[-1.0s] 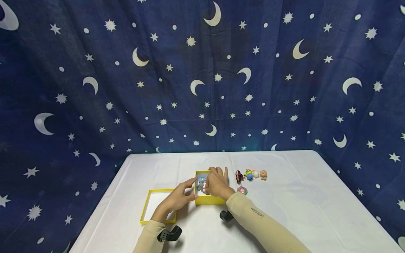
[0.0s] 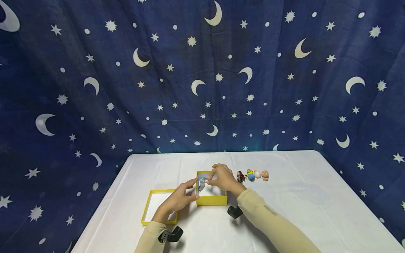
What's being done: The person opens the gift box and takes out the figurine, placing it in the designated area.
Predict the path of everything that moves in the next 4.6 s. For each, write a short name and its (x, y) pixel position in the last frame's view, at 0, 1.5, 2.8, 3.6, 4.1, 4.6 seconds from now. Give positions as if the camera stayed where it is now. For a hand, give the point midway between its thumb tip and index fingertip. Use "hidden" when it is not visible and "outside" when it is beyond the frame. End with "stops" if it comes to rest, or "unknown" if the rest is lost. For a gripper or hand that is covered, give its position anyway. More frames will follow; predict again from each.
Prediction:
small grey-and-white figurine: (207, 182) (224, 165) (244, 172) (253, 182) (253, 187) (255, 190)
right hand: (209, 184) (224, 166) (245, 174) (254, 184) (255, 190) (256, 193)

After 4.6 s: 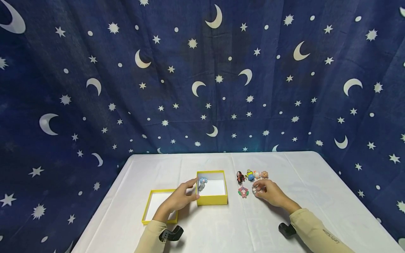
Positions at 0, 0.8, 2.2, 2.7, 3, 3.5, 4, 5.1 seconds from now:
right hand: (256, 193) (256, 186) (228, 177) (220, 178) (214, 179) (209, 182) (206, 183) (203, 187)

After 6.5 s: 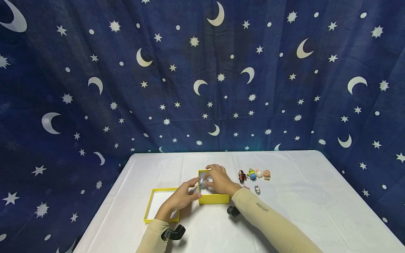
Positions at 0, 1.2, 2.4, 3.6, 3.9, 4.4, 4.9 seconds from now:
small grey-and-white figurine: (205, 183) (215, 165) (221, 162) (224, 160) (226, 160) (235, 161) (244, 163)
right hand: (205, 184) (215, 163) (220, 162) (223, 161) (226, 160) (235, 163) (244, 165)

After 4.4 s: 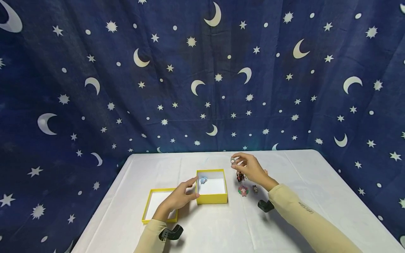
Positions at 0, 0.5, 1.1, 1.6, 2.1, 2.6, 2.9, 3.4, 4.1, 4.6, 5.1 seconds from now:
small grey-and-white figurine: (233, 161) (242, 163) (252, 170) (258, 177) (261, 184) (262, 188) stops
right hand: (233, 162) (242, 164) (253, 171) (259, 178) (262, 187) (263, 190) (263, 189) (260, 178) (250, 173) (240, 172) (227, 172)

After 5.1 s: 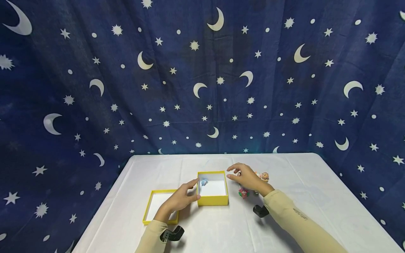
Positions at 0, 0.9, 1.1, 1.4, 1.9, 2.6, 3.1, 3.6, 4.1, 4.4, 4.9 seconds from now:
light blue figurine: (204, 182) (204, 182) (204, 182) (204, 182) (204, 182) (204, 182) (206, 184) (205, 181) (204, 178) (206, 171) (211, 162)
right hand: (228, 174) (212, 179) (209, 181) (205, 183) (205, 184) (207, 185) (208, 186) (207, 183) (205, 181) (207, 173) (211, 162)

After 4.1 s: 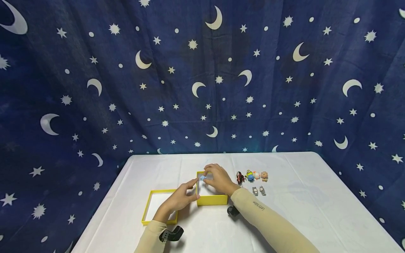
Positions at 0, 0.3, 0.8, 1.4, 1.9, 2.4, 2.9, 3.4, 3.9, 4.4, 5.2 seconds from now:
light blue figurine: (202, 178) (205, 170) (210, 162) (213, 164) (218, 164) (225, 163) (232, 163) (239, 164) (245, 165) (252, 168) (264, 174)
right hand: (205, 180) (206, 173) (210, 162) (212, 166) (217, 165) (225, 165) (232, 163) (238, 165) (244, 167) (252, 169) (264, 175)

